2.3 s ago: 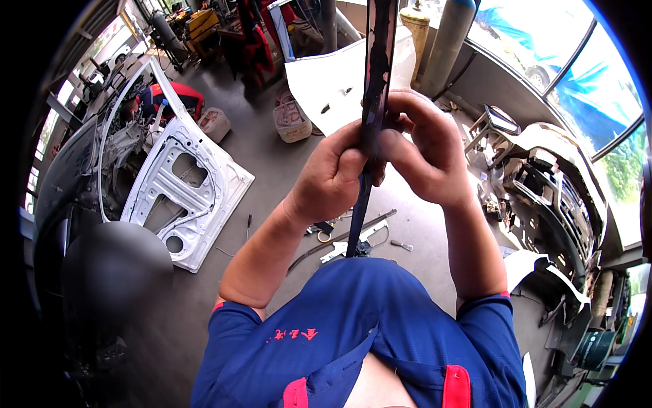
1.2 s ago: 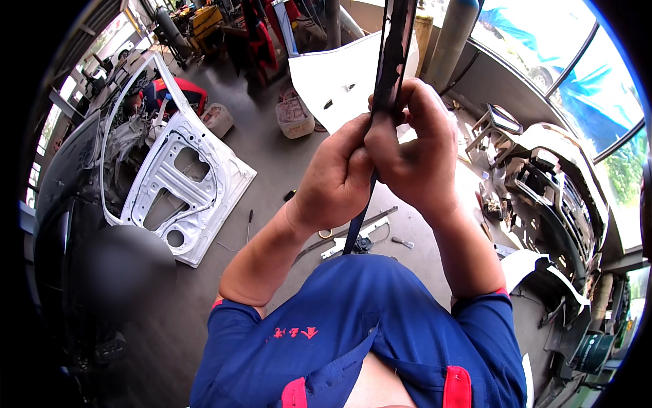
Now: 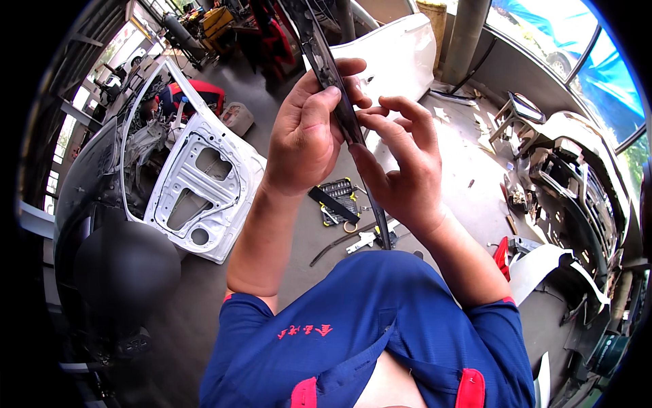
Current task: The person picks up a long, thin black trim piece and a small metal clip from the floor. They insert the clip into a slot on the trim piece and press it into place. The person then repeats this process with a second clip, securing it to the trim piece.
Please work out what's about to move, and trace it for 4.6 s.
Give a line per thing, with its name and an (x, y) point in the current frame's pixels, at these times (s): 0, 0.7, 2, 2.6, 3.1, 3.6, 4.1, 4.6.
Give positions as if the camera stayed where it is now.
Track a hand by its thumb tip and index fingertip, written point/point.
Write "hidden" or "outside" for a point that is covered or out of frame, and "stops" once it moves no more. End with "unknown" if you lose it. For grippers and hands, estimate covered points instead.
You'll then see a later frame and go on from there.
long thin black trim strip: (348, 124) (340, 131) (344, 135) (347, 138) (352, 143) (350, 145) (352, 146) (357, 149)
left hand: (328, 92)/(356, 63) (315, 105)/(319, 73) (317, 112)/(317, 78) (320, 105)/(321, 74) (320, 103)/(320, 77) (319, 106)/(320, 78) (319, 105)/(319, 79) (317, 105)/(314, 80)
right hand: (366, 148)/(367, 117) (364, 147)/(357, 136) (373, 179)/(342, 143) (384, 178)/(360, 149) (371, 177)/(375, 165) (381, 174)/(372, 158) (379, 181)/(370, 165) (381, 185)/(375, 166)

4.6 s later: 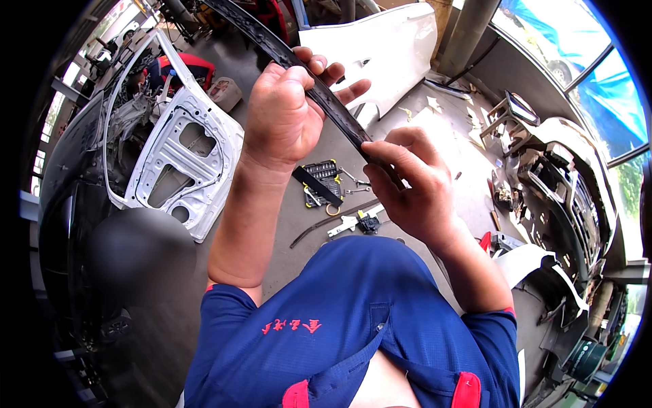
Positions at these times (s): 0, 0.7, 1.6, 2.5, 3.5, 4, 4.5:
long thin black trim strip: (351, 130) (354, 135) (346, 131) (356, 126) (370, 122) (387, 113) (385, 116)
left hand: (311, 80)/(311, 52) (323, 90)/(324, 58) (320, 100)/(336, 77) (335, 117)/(356, 111) (358, 105)/(375, 116) (385, 117)/(394, 132) (380, 106)/(388, 116)
right hand: (374, 170)/(369, 150) (366, 152)/(370, 153) (355, 142)/(367, 164) (364, 142)/(375, 159) (385, 142)/(405, 156) (395, 151)/(399, 153) (405, 143)/(398, 138)

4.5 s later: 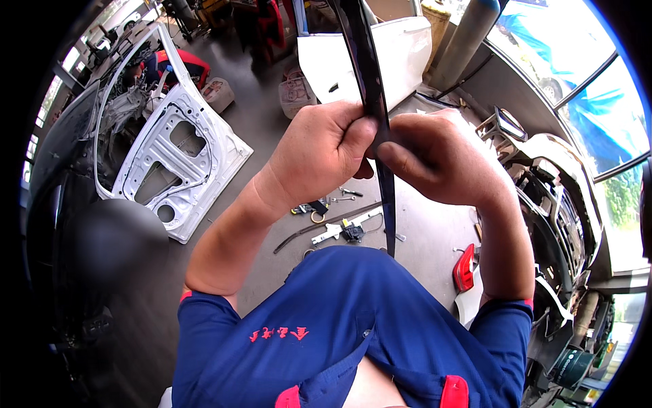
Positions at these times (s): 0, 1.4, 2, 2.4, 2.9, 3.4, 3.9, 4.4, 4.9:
long thin black trim strip: (379, 126) (384, 131) (372, 149) (363, 170) (354, 180) (352, 193) stops
left hand: (375, 117)/(381, 127) (382, 140)/(388, 153) (371, 158)/(376, 131) (377, 180)/(372, 159) (374, 189)/(354, 184) (366, 195)/(359, 189) (364, 195)/(361, 192) (365, 191)/(347, 190) (362, 190)/(352, 191)
right hand: (397, 153)/(390, 149) (411, 120)/(401, 109) (409, 147)/(407, 146) (408, 155)/(406, 149) (403, 147)/(397, 144) (402, 153)/(397, 151) (389, 160)/(387, 151) (386, 162)/(384, 158) (390, 169)/(387, 165)

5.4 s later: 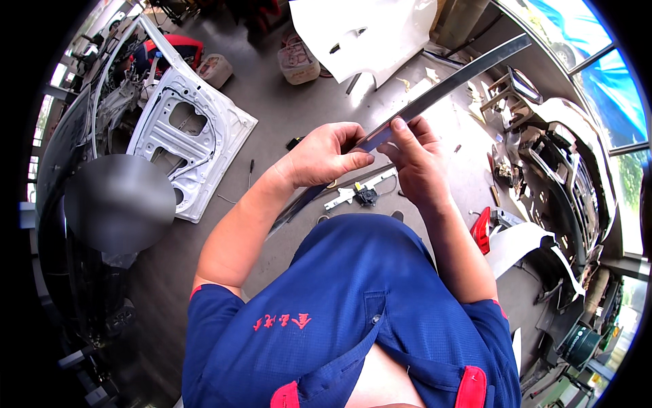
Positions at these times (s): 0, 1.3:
long thin black trim strip: (357, 151) (326, 94)
left hand: (374, 161)/(366, 155) (309, 145)/(333, 159)
right hand: (398, 122)/(394, 120) (382, 111)/(375, 102)

